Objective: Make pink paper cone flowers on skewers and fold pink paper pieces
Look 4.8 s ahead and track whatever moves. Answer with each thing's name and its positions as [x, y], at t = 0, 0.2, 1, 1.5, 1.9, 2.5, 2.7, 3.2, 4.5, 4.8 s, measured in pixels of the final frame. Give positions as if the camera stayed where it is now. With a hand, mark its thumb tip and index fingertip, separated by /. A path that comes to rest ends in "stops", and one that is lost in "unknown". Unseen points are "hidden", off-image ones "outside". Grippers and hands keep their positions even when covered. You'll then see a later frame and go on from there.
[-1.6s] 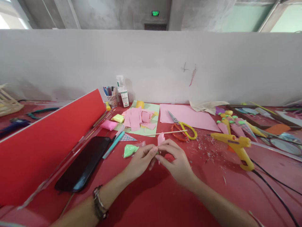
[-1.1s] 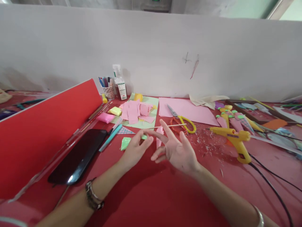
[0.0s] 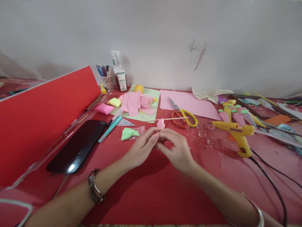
pink paper cone: [160, 126] [160, 126] [160, 126] [160, 126] [160, 126] [160, 126] [160, 126] [160, 126] [166, 117] [165, 118]
small green clay ball: hidden hidden [150, 136] [148, 135] [146, 134] [143, 133] [142, 126] hidden hidden [136, 128]
left hand: [160, 134]/[166, 134] [159, 132]/[165, 133] [159, 133]/[150, 139] [150, 128]/[147, 138] [149, 125]/[152, 125] [146, 122]/[146, 140] [149, 125]/[151, 124] [144, 120]/[148, 127] [145, 120]/[147, 120] [138, 115]/[138, 134]
right hand: [156, 140]/[154, 142] [157, 139]/[154, 139] [161, 133]/[161, 130] [159, 134]/[159, 132] [161, 132]/[164, 130] [168, 125]/[167, 131] [168, 129]/[167, 130] [164, 130]/[162, 128] [167, 126]/[168, 128] [166, 126]/[168, 129]

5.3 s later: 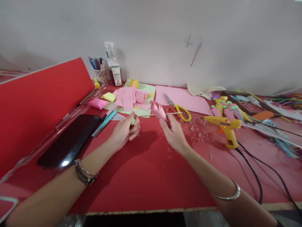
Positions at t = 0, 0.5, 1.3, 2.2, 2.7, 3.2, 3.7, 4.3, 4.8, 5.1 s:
small green clay ball: [133, 122] [133, 122] [139, 117] [130, 119] [134, 116] [136, 115] [134, 113] [129, 113] [128, 113] [132, 113]
left hand: [137, 112]/[136, 126] [138, 112]/[137, 128] [140, 117]/[142, 110] [133, 108]/[135, 121] [134, 110]/[137, 114] [133, 114]/[139, 112] [133, 111]/[138, 110] [128, 107]/[131, 111] [128, 107]/[131, 111] [131, 109]/[134, 110]

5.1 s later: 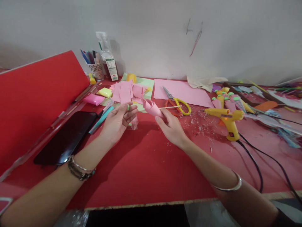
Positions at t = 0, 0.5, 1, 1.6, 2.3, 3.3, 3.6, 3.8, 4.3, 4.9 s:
pink paper cone: [153, 108] [151, 113] stops
small green clay ball: [128, 107] [131, 108] [134, 108] [132, 107] [135, 103] [137, 103] [137, 103] [137, 104] [139, 104] [140, 103]
left hand: [127, 104]/[131, 104] [130, 106]/[134, 105] [133, 107]/[133, 109] [133, 107]/[133, 107] [130, 106]/[133, 104] [135, 108]/[137, 100] [134, 110]/[138, 100] [133, 110]/[140, 101] [132, 112]/[141, 102] [131, 113]/[141, 97]
right hand: [156, 117]/[154, 117] [153, 120]/[150, 115] [152, 121]/[151, 118] [152, 122]/[151, 120] [151, 122]/[150, 119] [151, 120]/[157, 128] [152, 120]/[160, 127] [152, 119]/[160, 127] [152, 119]/[160, 127] [152, 119]/[156, 127]

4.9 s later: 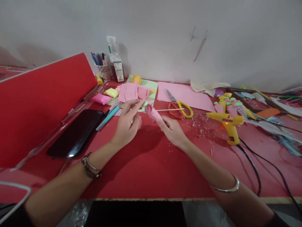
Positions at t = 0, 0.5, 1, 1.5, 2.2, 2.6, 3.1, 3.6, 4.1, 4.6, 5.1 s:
pink paper cone: [154, 114] [150, 121] [149, 124] [149, 125] [148, 126] [151, 121] [152, 119] stops
small green clay ball: [145, 104] [135, 114] hidden hidden hidden hidden [140, 110] stops
left hand: [137, 113]/[147, 99] [130, 103]/[142, 99] [136, 109]/[142, 96] [138, 111]/[144, 96] [135, 111]/[141, 97] [140, 110]/[145, 107] [141, 110]/[146, 108] [141, 110]/[145, 109] [140, 110]/[146, 106] [143, 109]/[146, 108] [141, 108]/[145, 105]
right hand: [156, 120]/[159, 128] [152, 126]/[151, 124] [151, 129]/[150, 126] [150, 130]/[150, 129] [150, 130]/[148, 128] [153, 125]/[150, 125] [155, 122]/[152, 125] [156, 121]/[154, 126] [155, 120]/[155, 127] [155, 121]/[151, 126] [157, 120]/[149, 128]

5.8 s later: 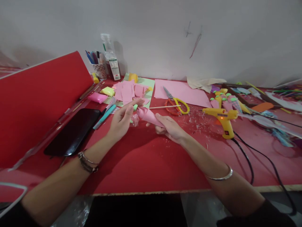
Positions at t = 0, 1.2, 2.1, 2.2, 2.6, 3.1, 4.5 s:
pink paper cone: [149, 117] [149, 111] [149, 116] [149, 116] [146, 124] [149, 127] [149, 127]
small green clay ball: [135, 107] [136, 100] [154, 104] [153, 103] [151, 113] [157, 117] [157, 117]
left hand: [135, 105]/[145, 101] [149, 119]/[152, 112] [149, 121]/[148, 108] [149, 120]/[147, 108] [147, 127]/[145, 113] [149, 119]/[149, 123] [139, 110]/[139, 112]
right hand: [155, 113]/[147, 128] [156, 112]/[158, 120] [163, 123]/[158, 123] [162, 121]/[158, 121] [160, 113]/[161, 112] [152, 121]/[148, 120] [164, 108]/[164, 108]

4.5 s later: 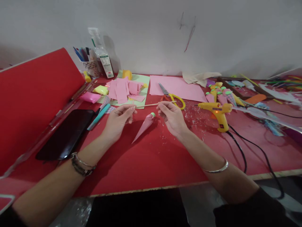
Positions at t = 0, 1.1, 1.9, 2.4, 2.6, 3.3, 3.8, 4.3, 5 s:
left hand: [133, 108]/[134, 110] [139, 115]/[142, 120] [145, 124]/[140, 128] [146, 124]/[140, 128] [146, 124]/[140, 128] [145, 124]/[140, 128] [138, 110]/[144, 111] [139, 111]/[151, 108] [143, 116]/[144, 122]
right hand: [159, 105]/[159, 104] [158, 105]/[157, 108] [159, 106]/[158, 105] [151, 117]/[149, 117] [151, 117]/[150, 118] [152, 116]/[151, 118] [158, 108]/[154, 107] [147, 117]/[143, 117] [149, 115]/[148, 117]

